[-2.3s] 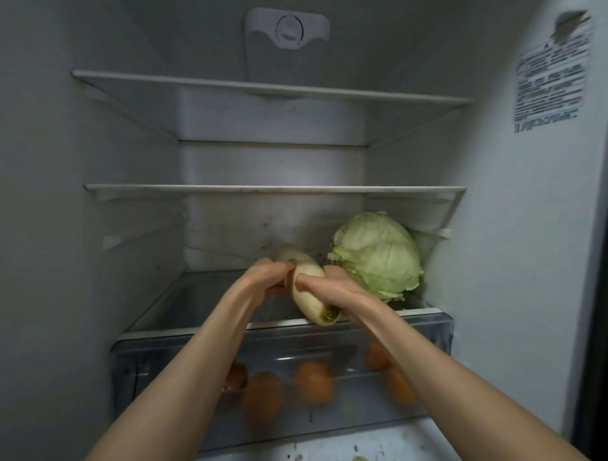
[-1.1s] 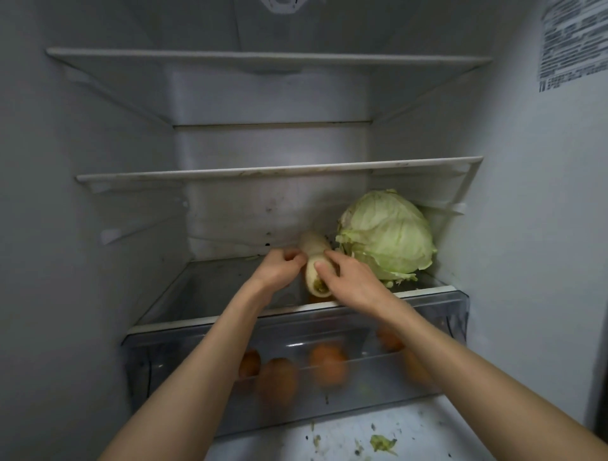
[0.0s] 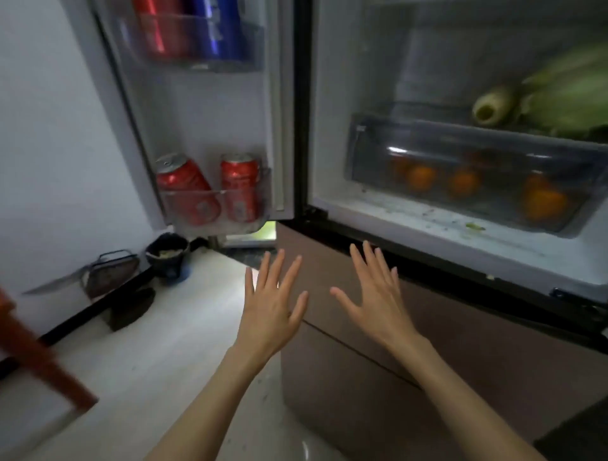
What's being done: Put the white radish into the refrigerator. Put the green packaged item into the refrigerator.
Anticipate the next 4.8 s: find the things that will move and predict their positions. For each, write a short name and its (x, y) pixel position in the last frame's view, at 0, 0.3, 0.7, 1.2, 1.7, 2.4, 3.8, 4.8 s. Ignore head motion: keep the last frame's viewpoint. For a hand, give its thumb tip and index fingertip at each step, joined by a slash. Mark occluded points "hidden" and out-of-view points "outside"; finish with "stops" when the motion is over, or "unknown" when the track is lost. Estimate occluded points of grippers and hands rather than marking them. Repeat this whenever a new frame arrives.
left hand: (306, 292)/(299, 257) (135, 407)/(127, 364) outside unknown
right hand: (331, 284)/(354, 239) (173, 388)/(190, 326) outside outside outside outside outside unknown

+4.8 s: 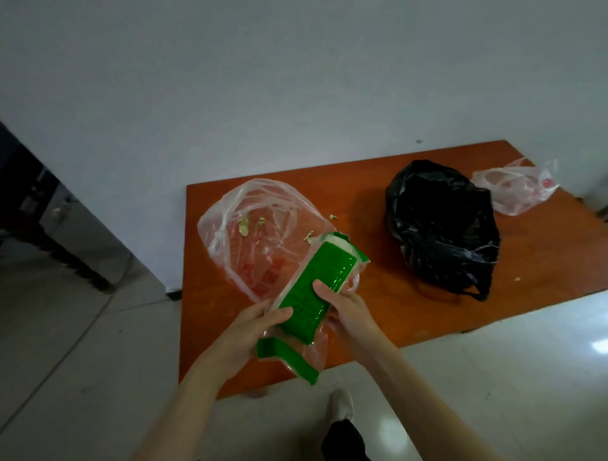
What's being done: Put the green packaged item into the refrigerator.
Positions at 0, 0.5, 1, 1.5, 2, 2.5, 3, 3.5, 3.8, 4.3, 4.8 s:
green packaged item: (314, 298) outside hidden hidden hidden hidden hidden hidden hidden hidden hidden
left hand: (295, 314)/(300, 306) (556, 377)/(552, 314) outside unknown
right hand: (310, 288)/(307, 286) outside unknown

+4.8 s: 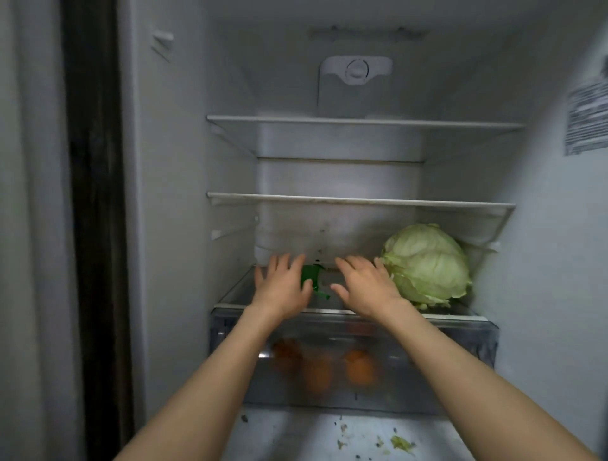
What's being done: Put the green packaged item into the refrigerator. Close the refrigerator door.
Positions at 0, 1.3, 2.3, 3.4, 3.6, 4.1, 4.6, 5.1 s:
refrigerator door with two paper sheets: (33, 228) (33, 228) (180, 239) (245, 207) (249, 213) (253, 228) (241, 223) (241, 223)

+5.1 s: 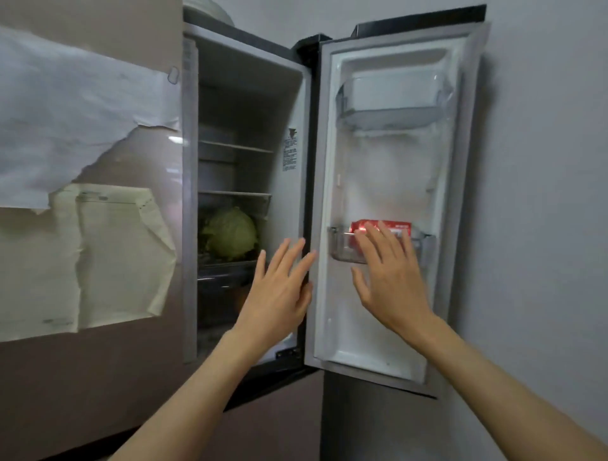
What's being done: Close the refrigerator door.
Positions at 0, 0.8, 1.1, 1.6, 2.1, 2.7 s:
refrigerator door with one paper sheet and sticker: (394, 204) (370, 204) (364, 209) (329, 217) (291, 210) (297, 217)
left hand: (311, 280)/(317, 243) (367, 269)/(359, 225) (341, 249)/(303, 227) (274, 274)/(266, 226) (140, 270)/(134, 228) (106, 260)/(97, 223)
right hand: (357, 271)/(360, 235) (390, 286)/(389, 241) (393, 277)/(395, 235) (320, 281)/(328, 235) (211, 273)/(223, 220) (192, 251)/(203, 216)

